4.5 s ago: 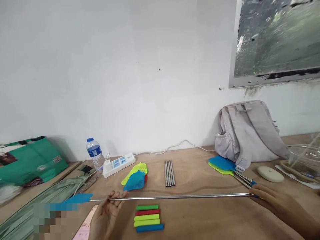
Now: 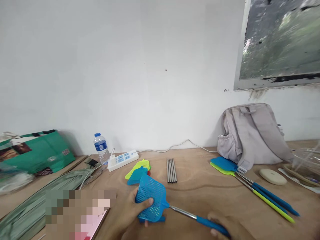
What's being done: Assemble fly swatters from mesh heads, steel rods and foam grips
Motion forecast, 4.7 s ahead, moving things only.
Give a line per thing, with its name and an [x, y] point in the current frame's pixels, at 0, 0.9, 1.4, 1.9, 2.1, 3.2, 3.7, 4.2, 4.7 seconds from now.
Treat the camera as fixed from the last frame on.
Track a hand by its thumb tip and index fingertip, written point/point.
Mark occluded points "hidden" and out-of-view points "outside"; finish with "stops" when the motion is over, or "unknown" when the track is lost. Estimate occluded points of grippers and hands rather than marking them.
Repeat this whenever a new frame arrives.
blue fly swatter: [180, 211] [245, 185] stops
blue foam grip: [154, 220] [154, 220] [154, 220] [154, 220] [157, 222] [177, 235] [174, 239] outside outside
telescopic steel rod: [175, 170] [175, 170] [175, 170] [175, 170] [179, 172] [218, 233] [215, 230] outside outside
left hand: [154, 199]/[154, 193] [128, 189]/[128, 195] [142, 194]/[141, 199] [151, 211]/[155, 211] [162, 225]/[166, 217] outside/[187, 235] outside/[187, 234] outside outside

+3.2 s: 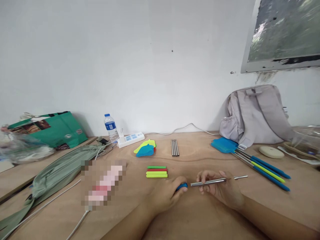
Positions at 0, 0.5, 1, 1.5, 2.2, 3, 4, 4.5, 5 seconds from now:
blue foam grip: [180, 187] [177, 188] [188, 196] [190, 193] [212, 161] [210, 169] [219, 175] [221, 173] [221, 178]
telescopic steel rod: [215, 181] [213, 182] [216, 195] [216, 191] [243, 182] [231, 184] [199, 167] [199, 168] [201, 173]
blue mesh swatter head: [146, 151] [146, 151] [146, 151] [146, 151] [146, 151] [149, 150] [173, 162] [169, 162] [172, 165]
left hand: [186, 190]/[188, 188] [188, 191]/[189, 185] [196, 201]/[194, 199] [198, 197]/[195, 197] [144, 157]/[148, 158] [146, 151]/[143, 144] [170, 163]/[162, 165] [169, 163]/[158, 153] [174, 168]/[160, 153]
right hand: [219, 170]/[206, 185] [206, 178]/[201, 183] [196, 189]/[196, 194] [192, 185]/[192, 190] [216, 170]/[214, 165] [212, 172]/[209, 170] [212, 177]/[206, 173] [214, 174]/[213, 176] [212, 178]/[215, 185]

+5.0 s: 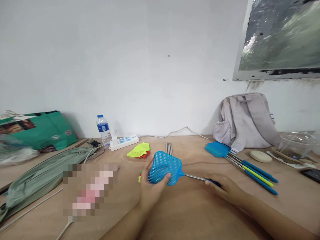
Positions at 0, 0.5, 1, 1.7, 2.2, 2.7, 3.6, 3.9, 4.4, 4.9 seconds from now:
blue foam grip: [214, 182] [214, 185] [199, 200] [178, 186] [175, 186] hidden hidden hidden hidden hidden
telescopic steel rod: [195, 177] [195, 179] [204, 166] [194, 179] [193, 177] [199, 163] [189, 155] [191, 154] stops
blue mesh swatter head: [166, 169] [167, 168] [207, 139] [222, 169] [224, 165] [242, 159] [276, 147] [286, 147] [296, 146] [297, 148]
left hand: [168, 172]/[153, 157] [168, 173]/[153, 156] [191, 208]/[190, 188] [186, 186]/[184, 188] [181, 184]/[181, 187] [165, 174]/[168, 173] [133, 162]/[139, 159] [130, 161]/[135, 158] stops
right hand: [206, 182]/[208, 189] [204, 186]/[203, 192] [202, 178]/[197, 179] [202, 168]/[204, 173] [203, 166]/[210, 174] unknown

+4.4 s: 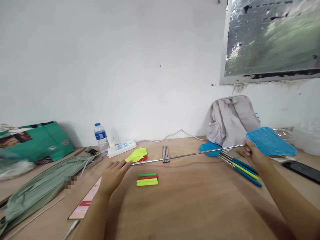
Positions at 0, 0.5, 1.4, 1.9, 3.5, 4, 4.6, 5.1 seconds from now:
blue foam grip: hidden hidden [139, 171] [131, 171] [133, 165] [137, 164] [156, 165] [153, 164]
telescopic steel rod: [187, 155] [187, 156] [195, 160] [196, 159] [205, 158] [214, 158] [222, 153] [223, 154]
blue mesh swatter head: [270, 142] [272, 143] [274, 146] [288, 145] [300, 149] [306, 153] [294, 141] [306, 143]
left hand: [126, 167]/[131, 163] [128, 168]/[133, 164] [146, 171]/[149, 166] [140, 169]/[141, 166] [131, 162]/[129, 164] [136, 161]/[132, 165] [149, 166]/[147, 168] [145, 166]/[144, 165]

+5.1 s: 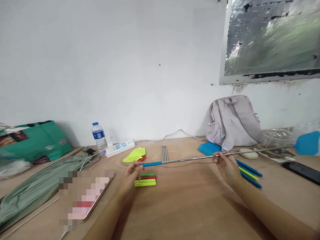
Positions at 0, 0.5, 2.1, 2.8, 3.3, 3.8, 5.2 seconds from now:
blue foam grip: [151, 164] [148, 165] [130, 161] [116, 161] [100, 176] [120, 172] [151, 176]
telescopic steel rod: [222, 155] [226, 155] [193, 156] [181, 153] [168, 167] [171, 166] [173, 173]
blue mesh swatter head: [307, 143] [313, 144] [265, 150] [251, 142] [239, 158] [226, 161] [199, 172]
left hand: [143, 166]/[142, 165] [141, 166]/[140, 167] [124, 155]/[122, 163] [106, 157]/[109, 162] [91, 168]/[92, 175] [113, 166]/[113, 173] [142, 169]/[144, 177]
right hand: [219, 153]/[223, 154] [218, 155]/[223, 156] [245, 147]/[241, 150] [244, 143]/[248, 150] [235, 158]/[235, 154] [222, 162]/[222, 153] [195, 171]/[194, 166]

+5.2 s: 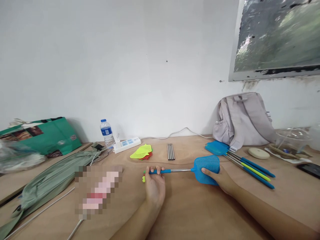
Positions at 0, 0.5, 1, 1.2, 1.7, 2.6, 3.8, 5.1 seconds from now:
blue foam grip: [160, 172] [172, 170] [172, 165] [172, 166] [185, 182] [234, 155] [253, 170] [253, 170]
telescopic steel rod: [181, 171] [192, 167] [184, 150] [177, 149] [183, 156] [220, 145] [233, 159] [233, 159]
blue mesh swatter head: [207, 170] [216, 166] [198, 136] [182, 134] [181, 134] [202, 136] [215, 146] [215, 146]
telescopic steel rod: [174, 151] [174, 151] [174, 151] [174, 151] [174, 151] [174, 151] [174, 151] [188, 153]
left hand: [150, 166]/[152, 173] [164, 165]/[167, 169] [167, 167]/[170, 164] [171, 169]/[170, 164] [188, 190]/[185, 181] [169, 177]/[173, 173] [148, 167]/[154, 169] [161, 184]/[165, 183]
right hand: [203, 169]/[202, 164] [215, 156]/[212, 156] [210, 165]/[209, 166] [200, 184]/[195, 180] [196, 207]/[180, 181] [230, 157]/[226, 153] [175, 161]/[173, 159] [187, 153]/[191, 155]

